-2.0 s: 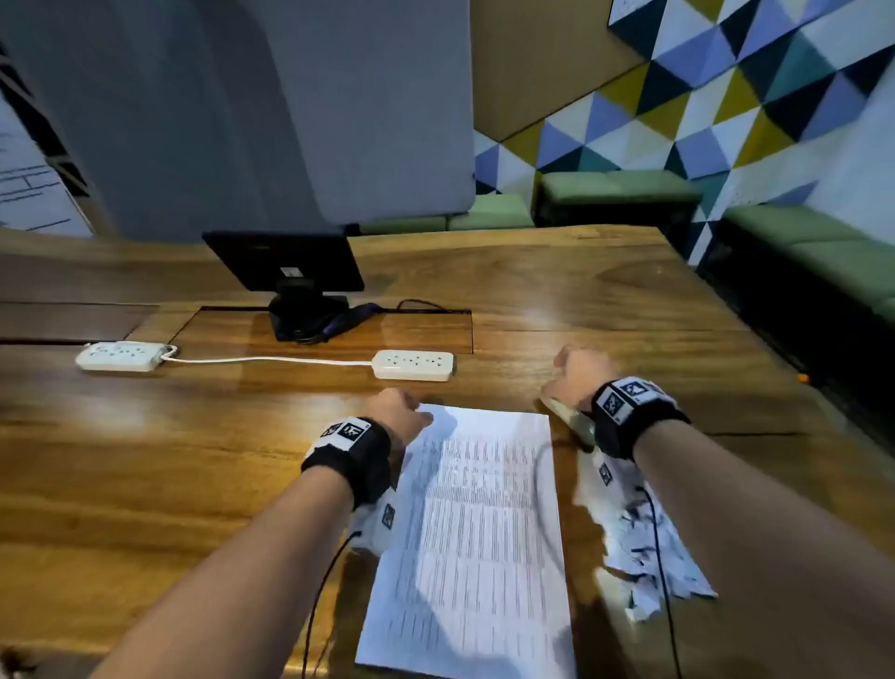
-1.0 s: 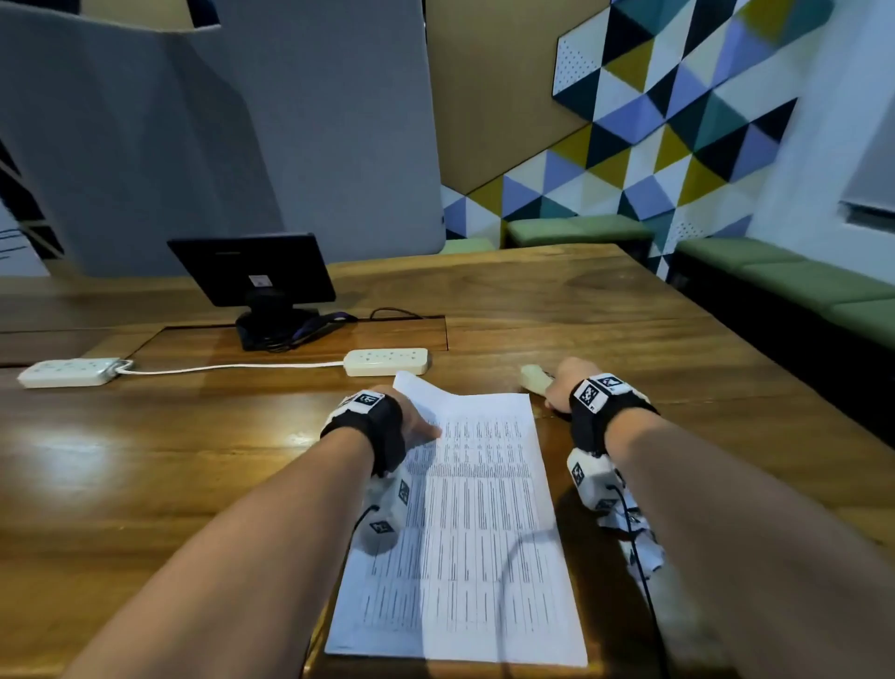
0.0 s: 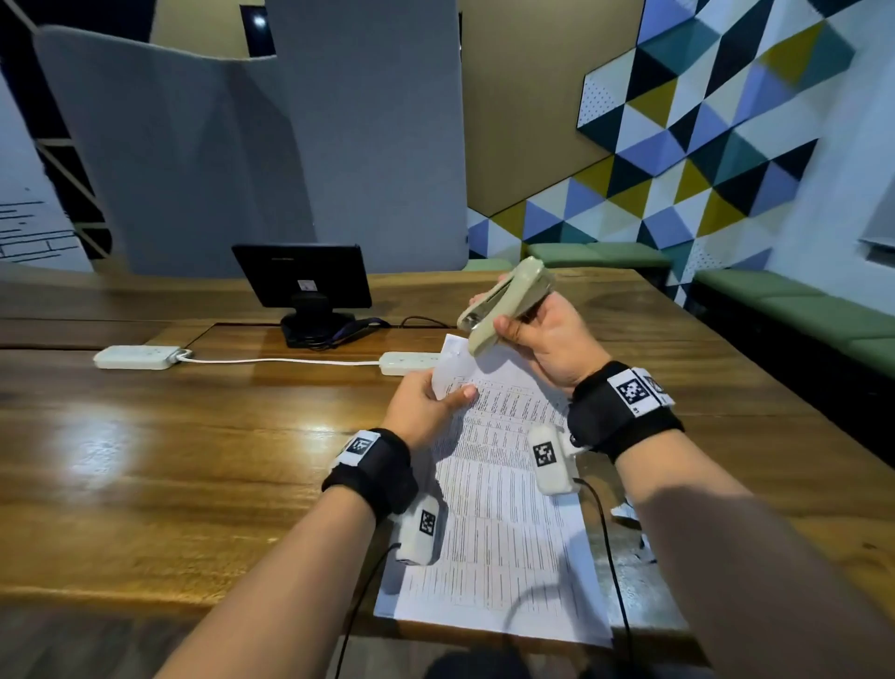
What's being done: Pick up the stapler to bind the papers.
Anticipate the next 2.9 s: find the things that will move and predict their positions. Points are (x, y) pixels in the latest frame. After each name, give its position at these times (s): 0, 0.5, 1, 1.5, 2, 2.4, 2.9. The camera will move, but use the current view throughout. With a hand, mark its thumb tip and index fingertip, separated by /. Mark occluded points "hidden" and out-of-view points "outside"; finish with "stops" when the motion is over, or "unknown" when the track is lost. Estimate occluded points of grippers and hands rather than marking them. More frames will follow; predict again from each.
beige stapler: (505, 302) (488, 322) (488, 323) (487, 326) (475, 324) (470, 321) (541, 295)
right hand: (491, 319)/(493, 289) (476, 340)/(476, 306) (479, 346)/(477, 309) (476, 344)/(472, 313) (466, 351)/(463, 315) (453, 337)/(461, 315) (517, 302)/(531, 299)

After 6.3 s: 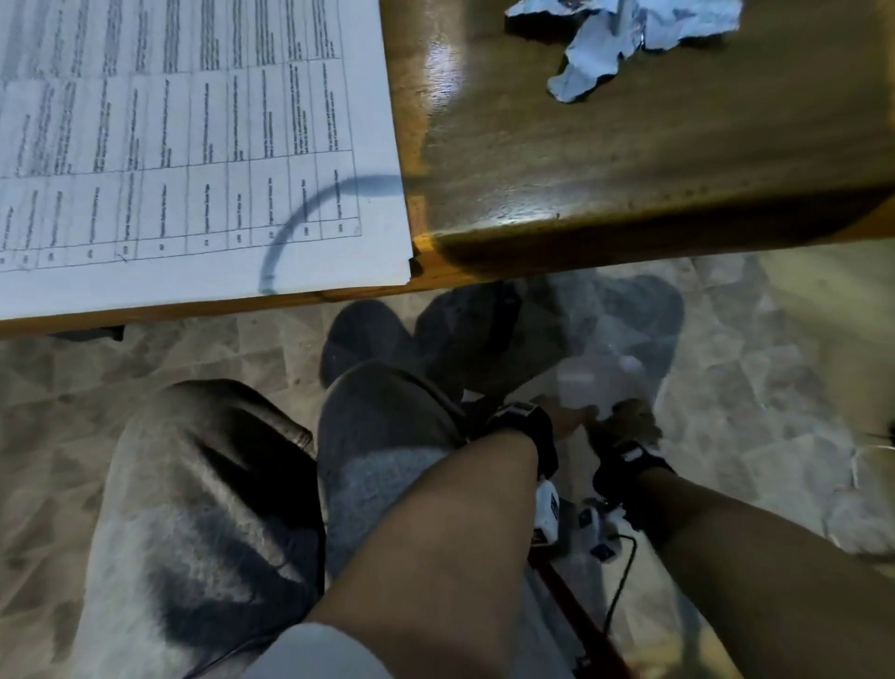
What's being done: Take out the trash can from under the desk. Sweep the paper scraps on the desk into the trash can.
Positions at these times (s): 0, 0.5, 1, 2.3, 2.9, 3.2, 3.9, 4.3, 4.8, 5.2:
white plastic trash can: (594, 385) (581, 397) (598, 399) (598, 384) (612, 385) stops
pile of torn paper scraps: (615, 31) (615, 31) (615, 31) (615, 31) (705, 13) (696, 30) (722, 167) (682, 85) (691, 131) (709, 149)
left hand: (593, 410)/(556, 402) (557, 387)/(540, 380) (531, 300)/(535, 321) outside outside outside (889, 91)/(857, 138) outside outside/(762, 24) outside/(839, 88)
right hand: (587, 414)/(622, 415) (633, 412)/(640, 404) (681, 383)/(688, 359) (712, 397)/(710, 418) (743, 394)/(727, 413) (742, 392)/(726, 410) (755, 392)/(728, 415) (756, 392)/(732, 411) (752, 381)/(731, 411) (758, 384)/(732, 404)

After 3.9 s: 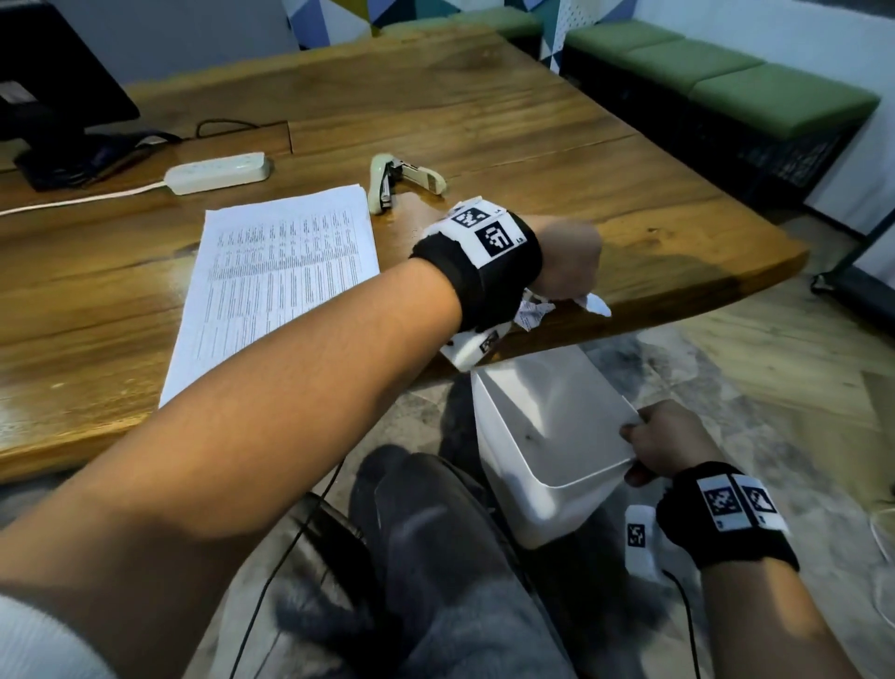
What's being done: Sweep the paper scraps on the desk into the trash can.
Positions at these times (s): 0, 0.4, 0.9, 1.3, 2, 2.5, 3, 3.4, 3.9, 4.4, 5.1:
pile of torn paper scraps: (538, 308) (510, 279) (522, 295) (529, 302) (517, 285) (533, 304) (525, 310) (528, 331) (521, 314) (513, 297) (513, 297)
left hand: (583, 273)/(575, 291) (522, 215)/(508, 231) (552, 238)/(529, 257) (566, 257)/(565, 274) (510, 229)/(504, 241) (543, 255)/(530, 267) (555, 250)/(547, 268) (567, 274)/(555, 292) (605, 289)/(605, 305) (446, 208)/(439, 221) (467, 212)/(472, 227)
right hand: (631, 428)/(622, 448) (631, 428)/(624, 445) (624, 420)/(621, 444) (626, 421)/(619, 439) (617, 426)/(613, 445) (612, 425)/(612, 445) (614, 424)/(608, 442) (614, 422)/(610, 442) (623, 428)/(619, 449) (626, 433)/(621, 454) (638, 426)/(630, 443)

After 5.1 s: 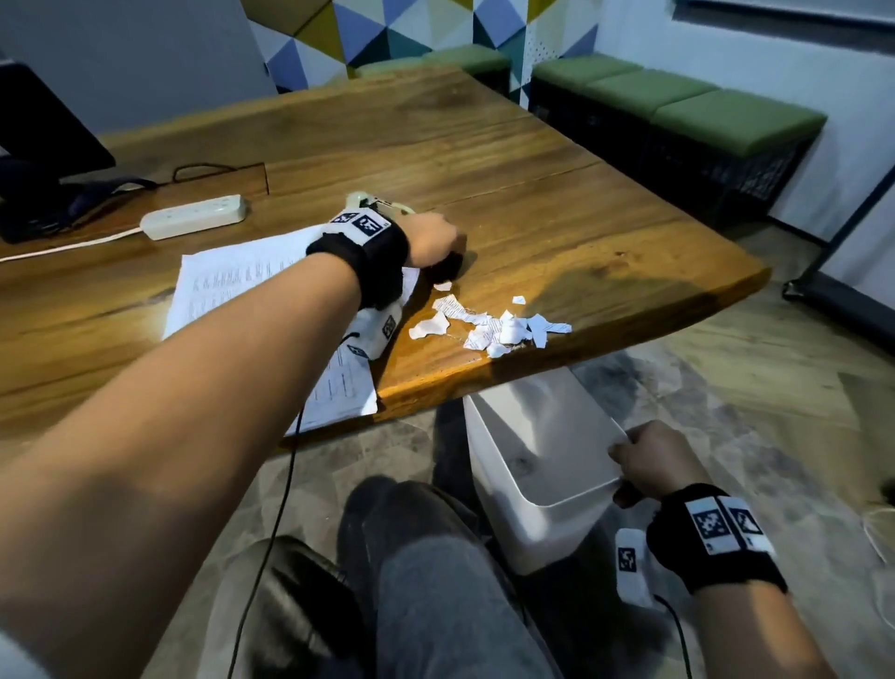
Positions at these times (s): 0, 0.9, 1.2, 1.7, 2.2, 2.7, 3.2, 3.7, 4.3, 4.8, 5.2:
pile of torn paper scraps: (489, 328) (518, 346) (514, 353) (496, 341) (479, 330) (486, 332) (497, 345) (497, 357) (483, 348) (472, 341) (500, 379)
left hand: (440, 248)/(446, 261) (551, 315)/(526, 341) (577, 309)/(559, 339) (589, 342)/(561, 367) (437, 267)/(430, 280) (458, 255)/(473, 258) (505, 307)/(497, 329) (533, 315)/(509, 337) (557, 330)/(538, 365) (420, 311)/(405, 318) (478, 345)/(476, 349)
right hand: (623, 449)/(617, 467) (619, 459)/(617, 481) (622, 459)/(619, 482) (619, 456)/(617, 478) (616, 459)/(615, 479) (623, 460)/(616, 480) (618, 465)/(613, 487) (607, 461)/(604, 483) (604, 455)/(604, 480) (606, 462)/(602, 481) (608, 462)/(604, 482)

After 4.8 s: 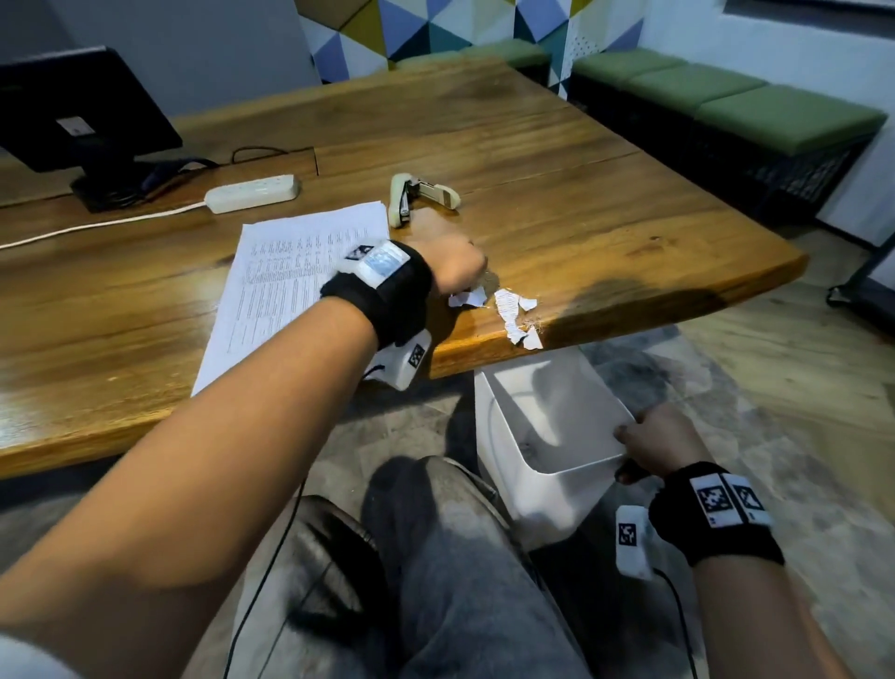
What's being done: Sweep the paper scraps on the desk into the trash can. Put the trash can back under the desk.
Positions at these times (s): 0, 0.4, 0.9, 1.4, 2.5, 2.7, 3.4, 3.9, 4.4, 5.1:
white plastic trash can: (550, 442) (553, 443) (551, 444) (550, 440) (556, 442) (558, 443) (562, 446) (604, 456) (583, 504) (571, 523)
pile of torn paper scraps: (506, 311) (531, 346) (536, 332) (541, 317) hidden hidden hidden hidden hidden hidden
left hand: (460, 279)/(445, 286) (513, 312)/(510, 316) (533, 306)/(523, 316) (502, 283)/(492, 290) (592, 276)/(576, 290) (588, 326)/(572, 300) (590, 336)/(568, 347) (553, 402)/(539, 390) (553, 482)/(536, 463) (568, 445)/(556, 444)
right hand: (629, 435)/(624, 452) (631, 434)/(626, 452) (627, 435)/(622, 456) (627, 432)/(623, 451) (632, 434)/(627, 453) (631, 436)/(625, 453) (633, 437)/(628, 453) (684, 464)/(677, 480) (626, 539)/(636, 560) (616, 520)/(626, 525)

